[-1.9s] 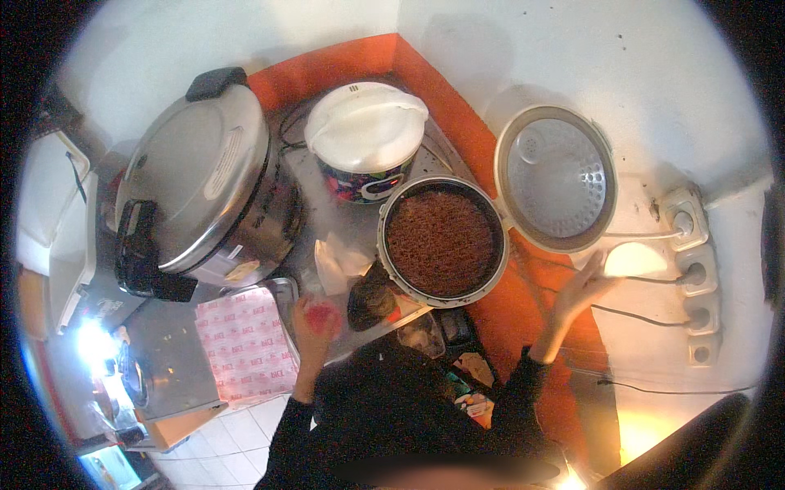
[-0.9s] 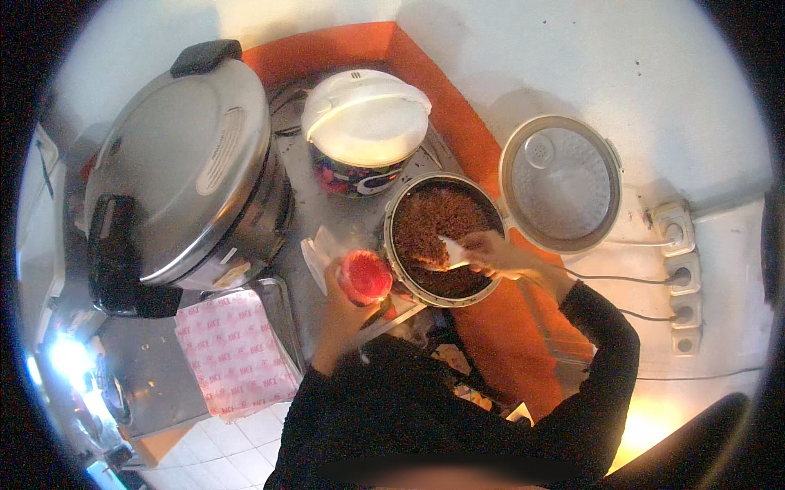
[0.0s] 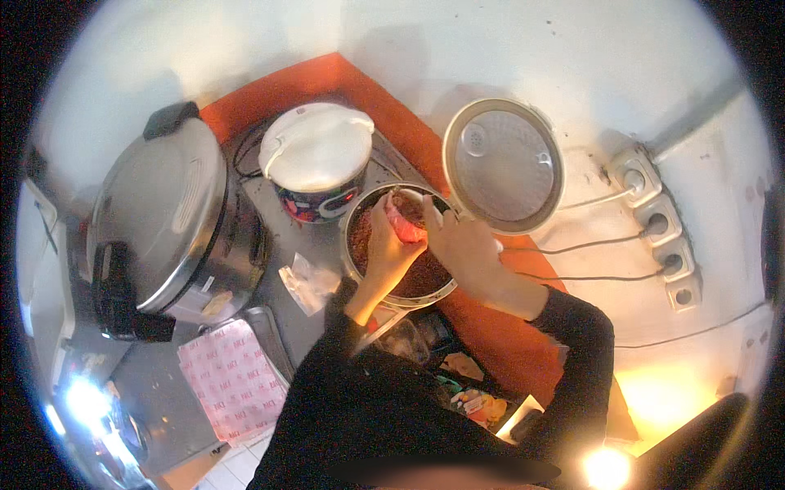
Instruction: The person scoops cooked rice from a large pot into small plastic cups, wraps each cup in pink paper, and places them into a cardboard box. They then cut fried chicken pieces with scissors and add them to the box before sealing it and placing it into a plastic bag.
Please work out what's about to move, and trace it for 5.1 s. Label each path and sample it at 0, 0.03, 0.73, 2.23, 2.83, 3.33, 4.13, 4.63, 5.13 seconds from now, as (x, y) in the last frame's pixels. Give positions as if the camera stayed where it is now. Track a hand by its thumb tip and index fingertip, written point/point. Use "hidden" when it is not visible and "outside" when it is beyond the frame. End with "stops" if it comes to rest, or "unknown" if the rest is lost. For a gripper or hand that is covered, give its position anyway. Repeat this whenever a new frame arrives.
red plastic cup: (406, 216) (408, 216) (321, 275) (390, 224) (377, 224) (401, 224) (404, 218) (374, 233) (288, 377)
white rice paddle: (420, 203) (421, 203) (442, 244) (457, 247) (443, 253) (410, 216) (407, 212) (416, 214) (420, 235)
left hand: (426, 241)/(390, 199) (427, 239)/(391, 199) (353, 288)/(311, 249) (409, 245)/(377, 206) (398, 248)/(362, 206) (419, 244)/(387, 202) (414, 228)/(387, 194) (403, 259)/(351, 215) (319, 400)/(257, 359)
right hand: (454, 228)/(438, 199) (453, 229)/(436, 199) (460, 252)/(458, 230) (475, 260)/(471, 232) (453, 257)/(449, 240) (442, 262)/(433, 224) (423, 268)/(416, 225) (428, 233)/(422, 203) (314, 340)/(279, 347)

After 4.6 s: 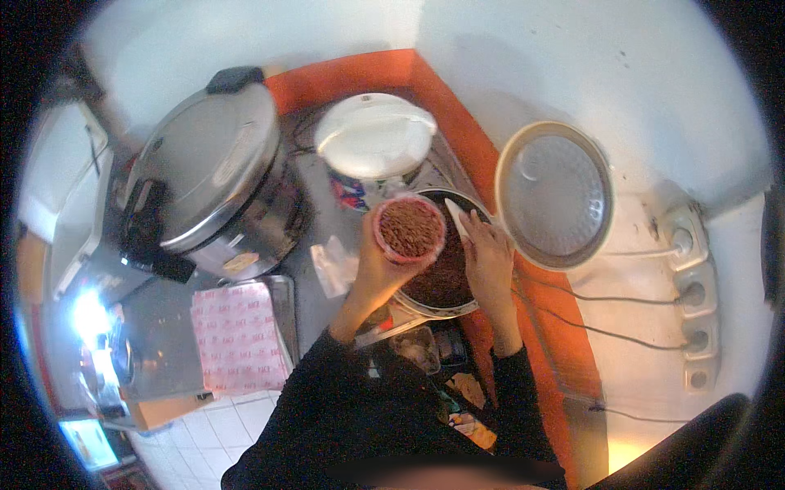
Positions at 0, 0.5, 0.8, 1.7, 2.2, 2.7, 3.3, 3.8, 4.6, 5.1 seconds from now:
red plastic cup: (408, 228) (299, 344) (251, 322) (243, 328) (333, 291) stops
white rice paddle: (459, 219) (461, 240) stops
pink printed wrapping paper: (239, 337) (239, 337) (239, 337) (239, 337) (239, 337) (246, 341) (240, 342) (235, 342) (245, 354) (244, 355)
left hand: (433, 261)/(391, 205) (312, 376)/(265, 320) (256, 369)/(220, 339) (249, 369)/(211, 340) (223, 349)/(210, 328) (241, 304)/(243, 292) (238, 298)/(240, 291) (243, 309)/(246, 292) (244, 331)/(244, 302) (243, 323)/(257, 313)
right hand: (465, 242)/(466, 209) (326, 318)/(290, 315) (241, 327)/(240, 312) (242, 337)/(233, 316) (286, 305)/(280, 284) (273, 316)/(265, 306) (275, 302)/(277, 297) (268, 312)/(265, 305) (288, 358)/(286, 354) (275, 377)/(272, 367)

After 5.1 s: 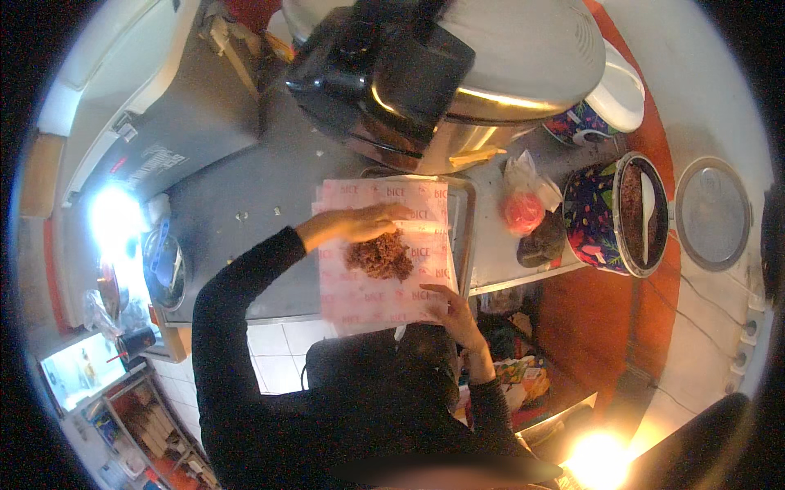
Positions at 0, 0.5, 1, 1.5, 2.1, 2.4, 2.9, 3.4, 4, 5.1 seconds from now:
pink printed wrapping paper: (384, 272) (385, 276) (387, 262) (387, 256) (389, 264) (388, 254) (410, 271) (399, 285) (414, 443) outside
left hand: (392, 230)/(408, 219) (406, 276)/(416, 245) (363, 279)/(366, 258) (358, 260)/(357, 245) (356, 281)/(361, 265) (366, 251)/(367, 240) (412, 250)/(412, 243) (409, 289)/(410, 265) (420, 441)/(429, 432) outside
right hand: (429, 305)/(424, 290) (434, 293)/(427, 281) (423, 249)/(428, 240) (418, 249)/(423, 233) (428, 268)/(416, 255) (412, 252)/(402, 234) (417, 288)/(416, 261) (398, 303)/(410, 285) (438, 450)/(441, 438) outside

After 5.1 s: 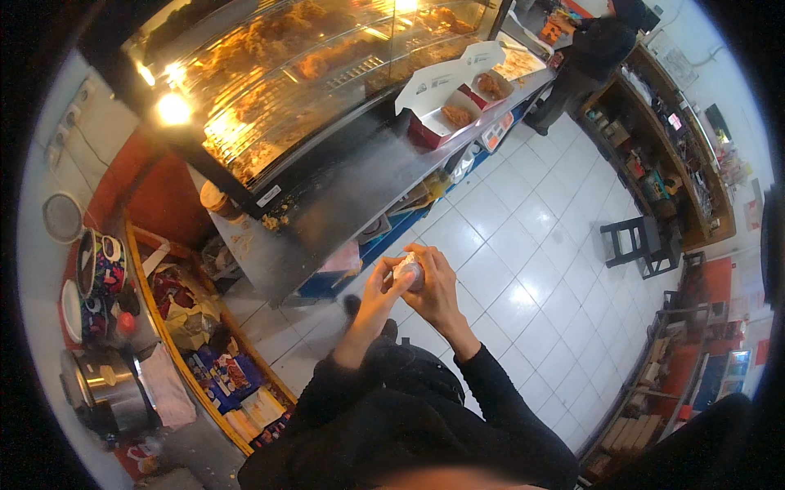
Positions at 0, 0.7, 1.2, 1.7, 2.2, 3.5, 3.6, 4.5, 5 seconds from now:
red plastic cup: (125, 323) (125, 323) (125, 323) (125, 323) (125, 323) (125, 323) (125, 323) (132, 342) (117, 316)
pink printed wrapping paper: (406, 272) (463, 177) (481, 130) (495, 135) (480, 94) hidden hidden hidden hidden
left hand: (409, 275)/(405, 265) (463, 184)/(454, 177) (483, 141)/(470, 139) (501, 141)/(488, 138) (480, 102)/(469, 100) (247, 350)/(245, 345) (230, 355)/(230, 349) (128, 375)/(127, 380) (122, 330)/(123, 306)
right hand: (399, 281)/(409, 247) (491, 163)/(468, 170) (487, 136)/(488, 117) (497, 143)/(493, 119) (475, 103)/(487, 88) (313, 302)/(304, 303) (284, 287)/(279, 287) (131, 325)/(131, 324) (94, 259)/(92, 255)

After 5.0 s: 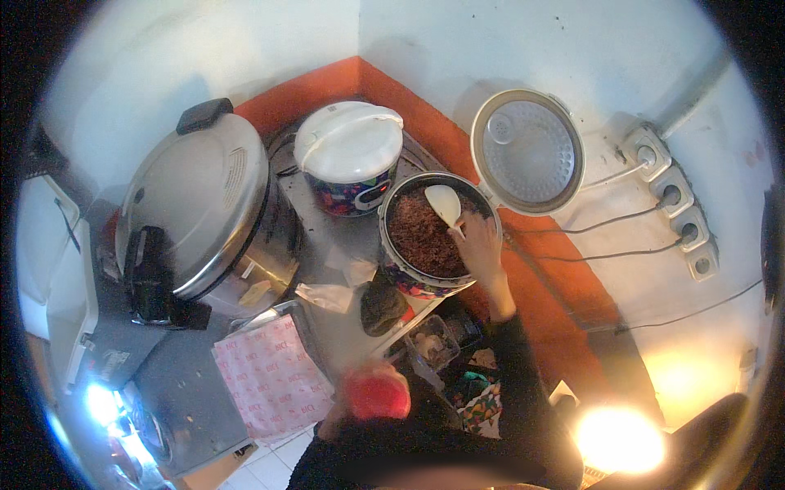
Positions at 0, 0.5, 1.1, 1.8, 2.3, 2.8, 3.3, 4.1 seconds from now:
red plastic cup: (377, 396) (397, 347) (374, 240) (448, 202) (379, 222) (374, 247) (382, 253) (432, 209)
white rice paddle: (445, 207) (473, 201) (446, 220) (461, 190) (472, 210) (440, 227) (439, 234) (486, 211)
left hand: (351, 369)/(391, 377) (391, 356)/(417, 362) (349, 244)/(369, 241) (414, 178)/(438, 179) (349, 211)/(377, 213) (352, 245)/(378, 242) (351, 240)/(376, 240) (397, 186)/(418, 183)
right hand: (458, 239)/(464, 231) (490, 211)/(487, 193) (452, 221)/(448, 214) (495, 209)/(482, 183) (491, 217)/(489, 200) (452, 232)/(445, 219) (442, 234)/(433, 225) (505, 233)/(506, 215)

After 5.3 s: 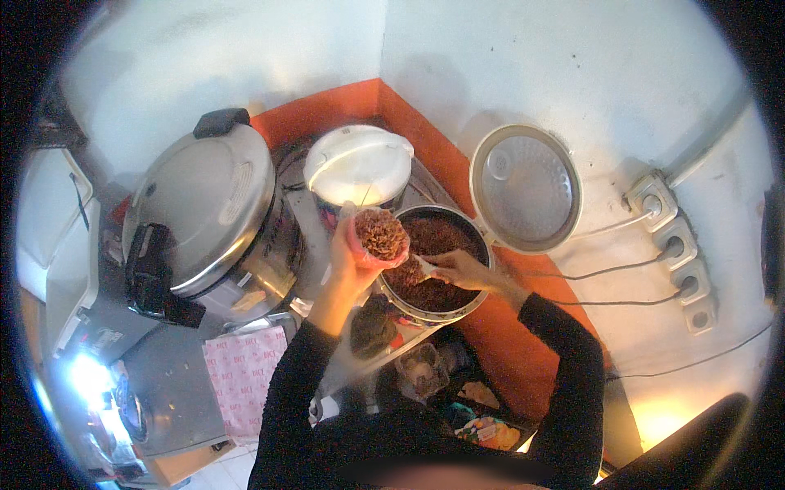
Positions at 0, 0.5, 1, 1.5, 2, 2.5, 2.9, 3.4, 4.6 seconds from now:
red plastic cup: (379, 238) (400, 239) (426, 246) (421, 242) (409, 236) (326, 327) (280, 380) hidden hidden
white rice paddle: (423, 267) (442, 220) (438, 242) (435, 241) (463, 231) (560, 181) (455, 280) hidden hidden
hinged rice cooker lid: (525, 189) (525, 189) (525, 189) (525, 189) (525, 189) (502, 196) (428, 264) stops
left hand: (347, 211)/(383, 216) (393, 217)/(404, 215) (414, 223)/(410, 218) (408, 221)/(402, 213) (386, 222)/(402, 214) (302, 319)/(318, 303) (251, 379)/(264, 361) (276, 385)/(260, 372) (285, 377)/(260, 371)
right hand: (431, 274)/(420, 261) (470, 257)/(469, 228) (449, 282)/(446, 248) (447, 280)/(442, 246) (478, 272)/(474, 242) (535, 225)/(553, 202) (462, 315)/(470, 275) (381, 308)/(379, 286) (282, 361)/(275, 350)

